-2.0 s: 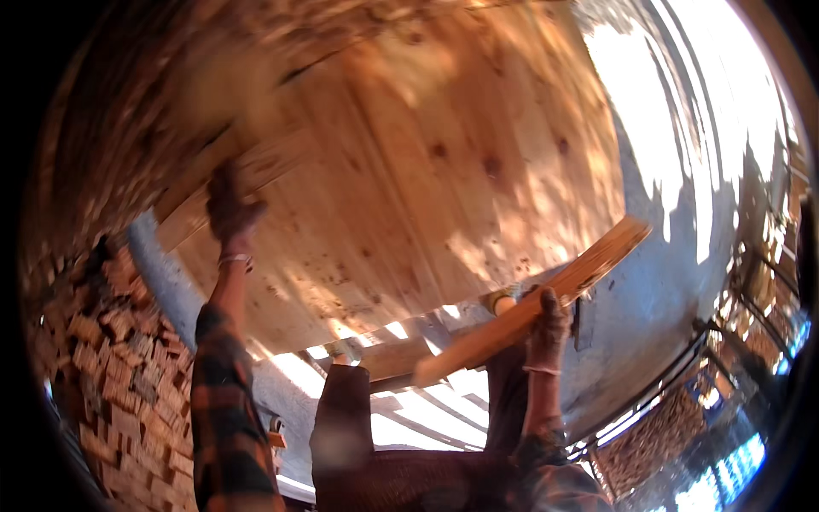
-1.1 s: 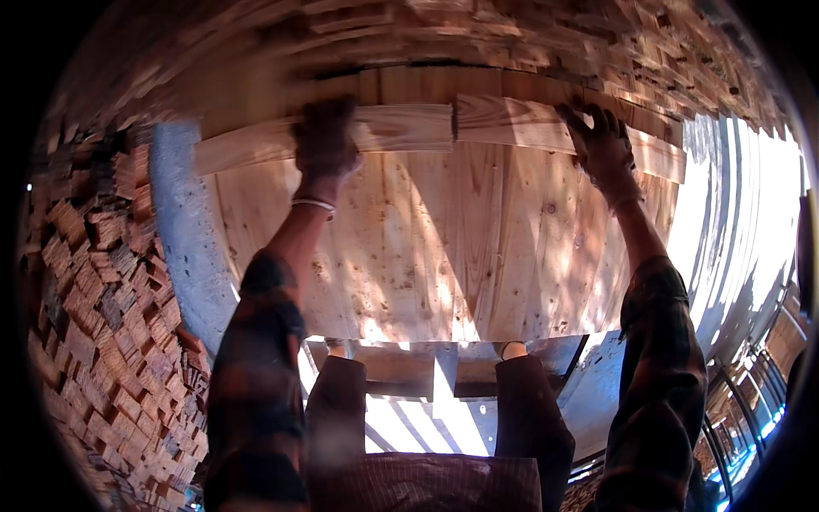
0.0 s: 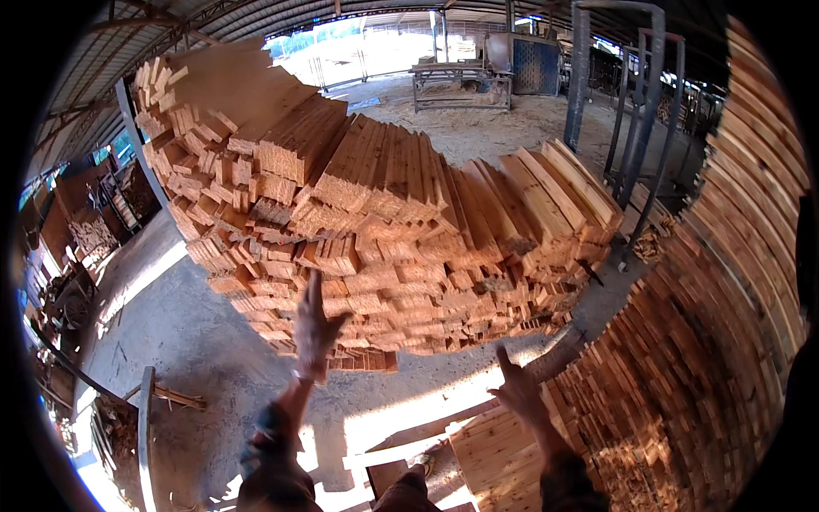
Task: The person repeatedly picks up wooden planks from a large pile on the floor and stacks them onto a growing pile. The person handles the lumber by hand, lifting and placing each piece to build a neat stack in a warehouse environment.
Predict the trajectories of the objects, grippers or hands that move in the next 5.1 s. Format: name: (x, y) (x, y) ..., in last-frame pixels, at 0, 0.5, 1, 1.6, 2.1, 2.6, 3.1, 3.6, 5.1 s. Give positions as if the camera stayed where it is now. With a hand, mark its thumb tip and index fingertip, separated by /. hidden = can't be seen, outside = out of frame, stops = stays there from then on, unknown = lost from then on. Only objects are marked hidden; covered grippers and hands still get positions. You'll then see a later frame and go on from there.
small bundle of wooden planks: (352, 173) (348, 160) (363, 163) (366, 174) (382, 248) (427, 425) (448, 468) (457, 457) (531, 458)
left hand: (355, 316)/(314, 272) (337, 213)/(321, 159) (332, 151)/(315, 144) (357, 204)/(342, 188) (382, 330)/(392, 321) (415, 432)/(423, 435) (437, 486)/(448, 492) (447, 468)/(453, 472) (516, 458)/(514, 438)
right hand: (486, 392)/(501, 349) (376, 200)/(387, 191) (416, 189)/(429, 161) (357, 209)/(386, 191) (413, 265)/(404, 250) (444, 485)/(456, 446) (486, 495)/(494, 474) (484, 484)/(491, 465) outside

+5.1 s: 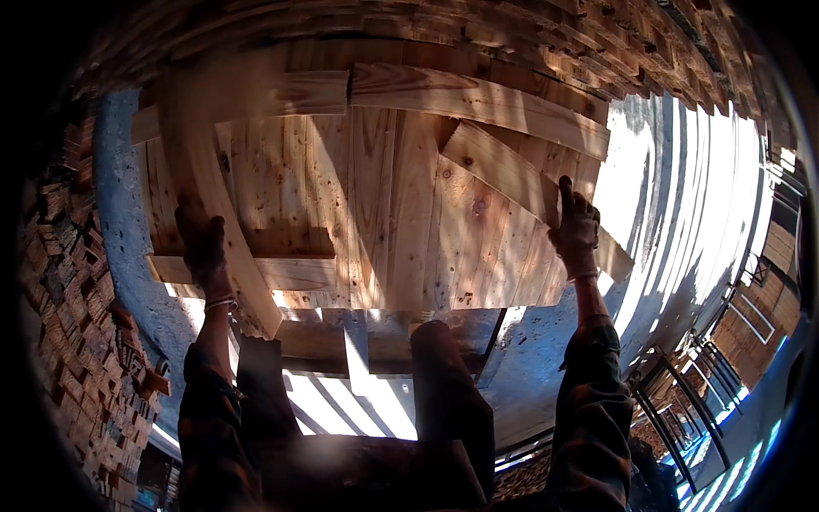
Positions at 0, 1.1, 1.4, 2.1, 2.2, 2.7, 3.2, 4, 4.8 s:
small bundle of wooden planks: (211, 205) (226, 205) (200, 203) (182, 195) (178, 194) (177, 185) (181, 182) hidden hidden
knotted wooden plank: (537, 195) (456, 278) (465, 273) stops
left hand: (220, 216)/(184, 206) (234, 237)/(238, 219) (215, 220)/(216, 215) (169, 213)/(171, 200) (162, 204)/(163, 193) (154, 193)/(165, 190) (164, 198)/(163, 189) unknown
right hand: (559, 225)/(566, 179) (427, 276)/(440, 224) (229, 233)/(235, 212) (225, 224)/(235, 193) (223, 223)/(234, 192) (222, 221)/(234, 190) (239, 214)/(252, 189) unknown

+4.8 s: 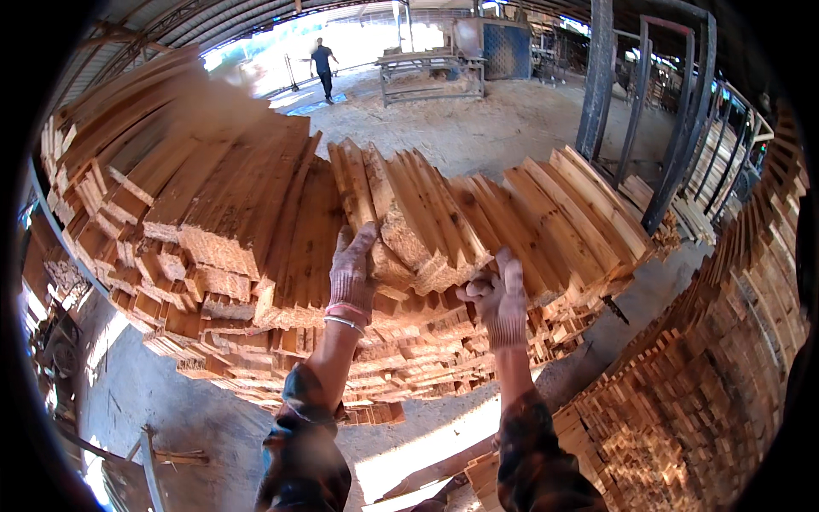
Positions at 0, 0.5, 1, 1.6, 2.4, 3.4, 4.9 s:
large bundle of wooden planks: (412, 224) (424, 273) (413, 412) (560, 503) outside outside outside
left hand: (367, 225)/(350, 225) (386, 306)/(386, 288) (372, 469)/(375, 458) outside (529, 496)/(529, 490) outside/(554, 509) (516, 472)/(518, 467)
right hand: (503, 258)/(483, 255) (480, 325)/(483, 302) (483, 445)/(467, 439) outside outside outside outside

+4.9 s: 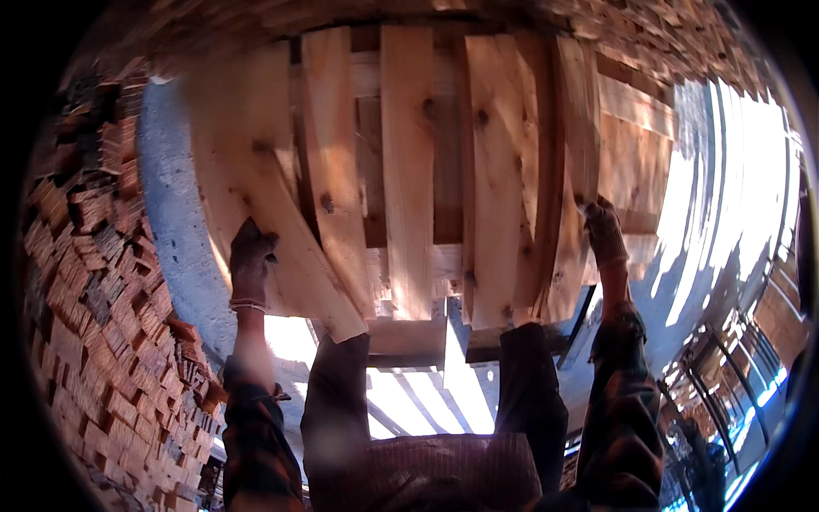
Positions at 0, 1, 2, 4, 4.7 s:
large bundle of wooden planks: (473, 186) (453, 172) (484, 190) (437, 175) (437, 175)
wooden plank with a dark knot: (282, 230) (286, 209) (326, 213) (347, 321) (336, 324)
thin wooden plank: hidden hidden hidden (595, 203) (594, 185)
left hand: (270, 237)/(270, 220) (283, 240)/(281, 225) (312, 225)/(301, 203) (345, 314)/(329, 304) (312, 311)/(316, 299)
right hand: (581, 198)/(577, 197) (398, 203)/(438, 154) (569, 219)/(620, 178) (579, 228)/(604, 185) (572, 212)/(606, 174)

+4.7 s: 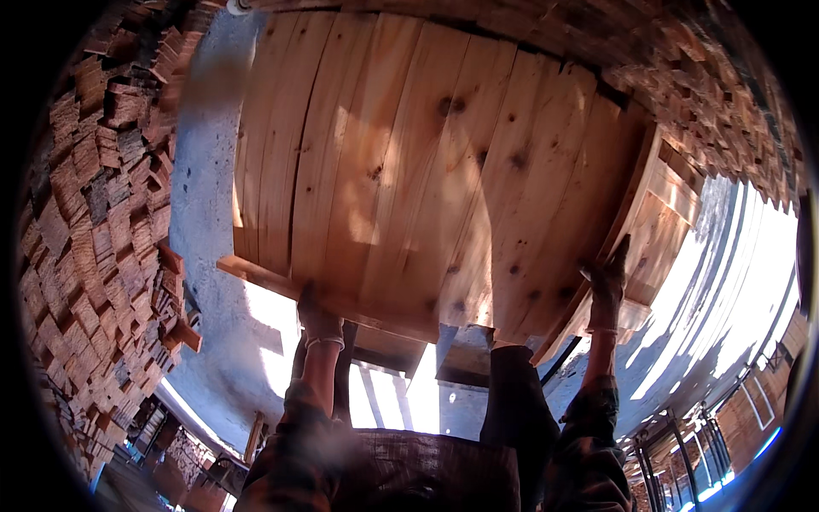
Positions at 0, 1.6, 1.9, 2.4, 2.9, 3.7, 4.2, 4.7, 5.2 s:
wooden plank with a dark knot: (326, 302) (330, 332) (339, 257) (304, 230) (342, 173) (183, 136) (282, 232) (341, 250) (331, 252)
thin wooden plank: (608, 243) (513, 184) (372, 64) (383, 74) stops
left hand: (307, 282)/(314, 272) (336, 340)/(330, 322) (348, 278)/(339, 260) (329, 278)/(317, 266) (262, 217)/(256, 210) (281, 225)/(267, 225) (254, 252)/(251, 249) (276, 273)/(266, 274) (80, 400)/(76, 396)
right hand: (581, 262)/(620, 237) (516, 266)/(544, 188) (403, 100)/(374, 46) (376, 290)/(344, 238) (389, 240)/(411, 167) (204, 117)/(196, 130) (355, 282)/(329, 233) (394, 278)/(358, 244) (156, 319)/(118, 224)

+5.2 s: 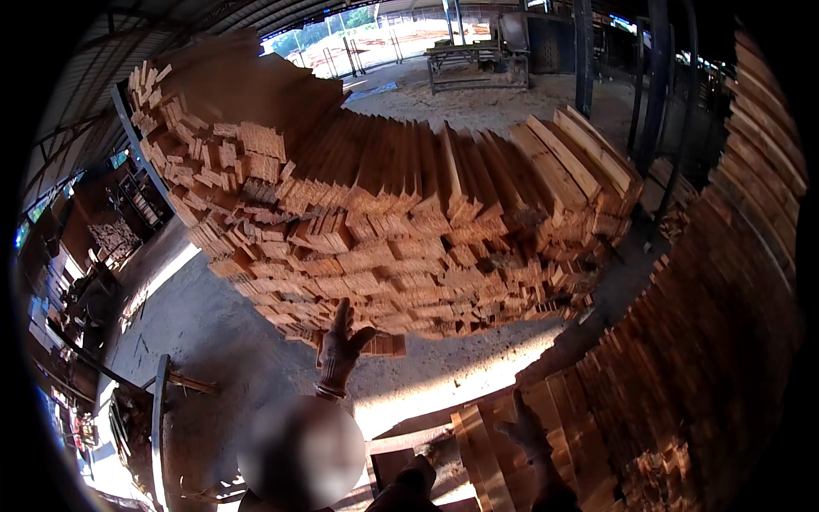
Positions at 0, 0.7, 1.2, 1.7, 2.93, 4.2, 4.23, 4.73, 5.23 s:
bundle of reddish wooden planks: (448, 173) (389, 170) (409, 168) (405, 293) outside outside stops
reddish wooden plank: hidden hidden hidden hidden outside (537, 466) stops
left hand: (372, 330)/(345, 300) (362, 193)/(374, 205) (412, 214)/(411, 213) (363, 362)/(354, 343) outside (541, 474)/(543, 449) stops
right hand: (496, 428)/(519, 390) (417, 206)/(436, 174) (428, 186)/(454, 168) (435, 325)/(421, 317) outside outside outside outside outside

